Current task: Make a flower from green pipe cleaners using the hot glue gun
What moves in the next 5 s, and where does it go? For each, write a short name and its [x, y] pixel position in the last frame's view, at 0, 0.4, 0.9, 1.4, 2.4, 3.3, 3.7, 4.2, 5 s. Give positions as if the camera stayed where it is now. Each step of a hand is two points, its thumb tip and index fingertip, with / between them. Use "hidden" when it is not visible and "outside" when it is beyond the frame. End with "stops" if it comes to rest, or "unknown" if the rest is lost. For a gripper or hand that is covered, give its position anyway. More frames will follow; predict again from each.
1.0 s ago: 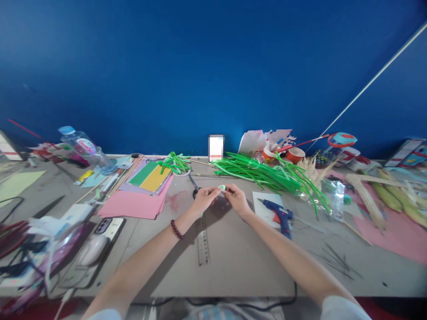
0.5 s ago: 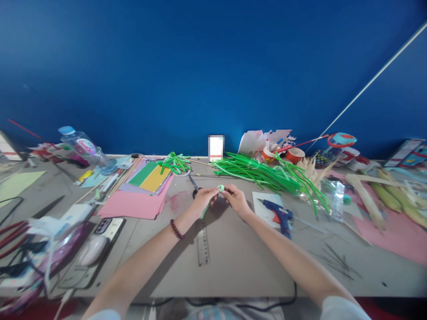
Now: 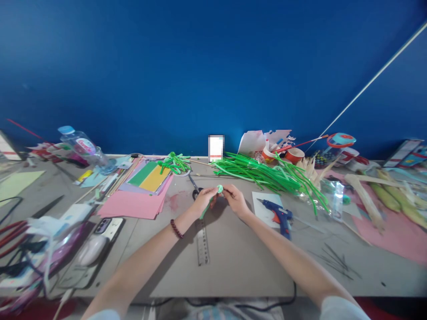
right hand: [223, 191]/[217, 189] [222, 192]/[217, 187] [223, 189]/[222, 187] [224, 189]/[223, 188] [223, 190]/[219, 184] [223, 190]/[222, 189] [222, 192]/[219, 184] [221, 194]/[218, 186] [223, 193]/[223, 199]

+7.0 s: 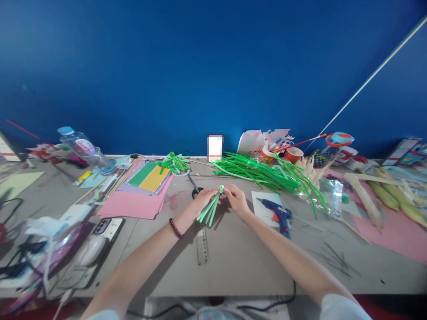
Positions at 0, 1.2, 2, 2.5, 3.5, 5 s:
left hand: [221, 189]/[222, 194] [215, 192]/[216, 190] [217, 192]/[218, 189] [224, 200]/[223, 199] [222, 201]/[220, 201] [220, 192]/[216, 198]

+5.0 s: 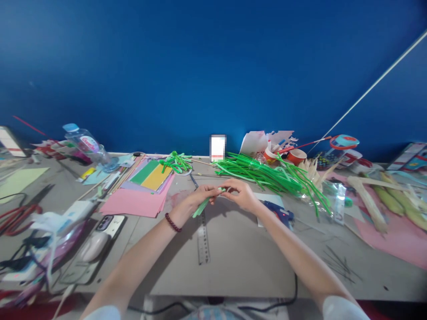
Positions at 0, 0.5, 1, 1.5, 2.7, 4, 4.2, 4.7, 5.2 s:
left hand: [222, 192]/[219, 198] [222, 188]/[219, 198] [224, 192]/[219, 199] [223, 190]/[222, 195] [225, 190]/[225, 188] [223, 193]/[224, 190] [223, 193]/[224, 189] stops

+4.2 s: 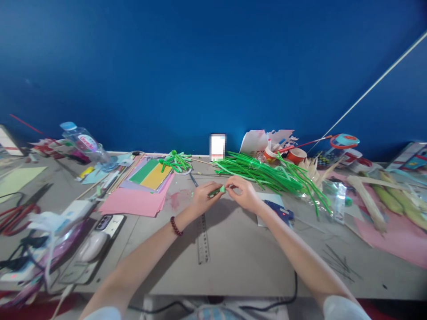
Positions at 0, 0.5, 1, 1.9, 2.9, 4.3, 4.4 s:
right hand: [228, 188]/[225, 190] [223, 190]/[222, 184] [224, 189]/[224, 184] [227, 191]/[225, 181] [224, 192]/[224, 185] stops

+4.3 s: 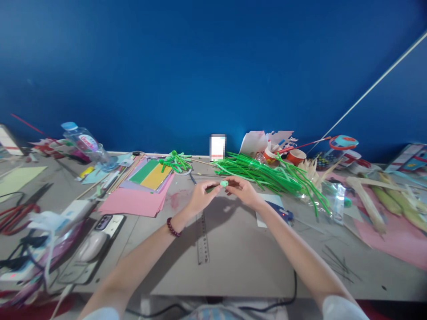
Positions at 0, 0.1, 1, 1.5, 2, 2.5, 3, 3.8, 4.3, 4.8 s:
left hand: [222, 187]/[223, 188] [222, 186]/[222, 190] [219, 190]/[217, 187] [218, 192]/[217, 189] [218, 194]/[221, 189] [218, 194]/[220, 191] [220, 191]/[217, 191] [219, 185]/[221, 190] stops
right hand: [225, 188]/[223, 182] [224, 189]/[222, 184] [223, 189]/[221, 188] [220, 191]/[220, 189] [220, 192]/[221, 192] [220, 191]/[223, 194] [227, 186]/[225, 187] [224, 186]/[221, 182] [223, 188]/[219, 185] [224, 187]/[223, 185]

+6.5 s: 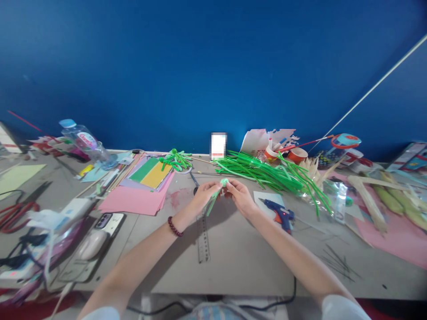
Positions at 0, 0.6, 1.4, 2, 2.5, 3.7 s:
left hand: [223, 184]/[224, 190] [224, 186]/[224, 182] [222, 186]/[221, 182] [222, 188]/[222, 185] [223, 185]/[223, 185] [221, 183]/[219, 194]

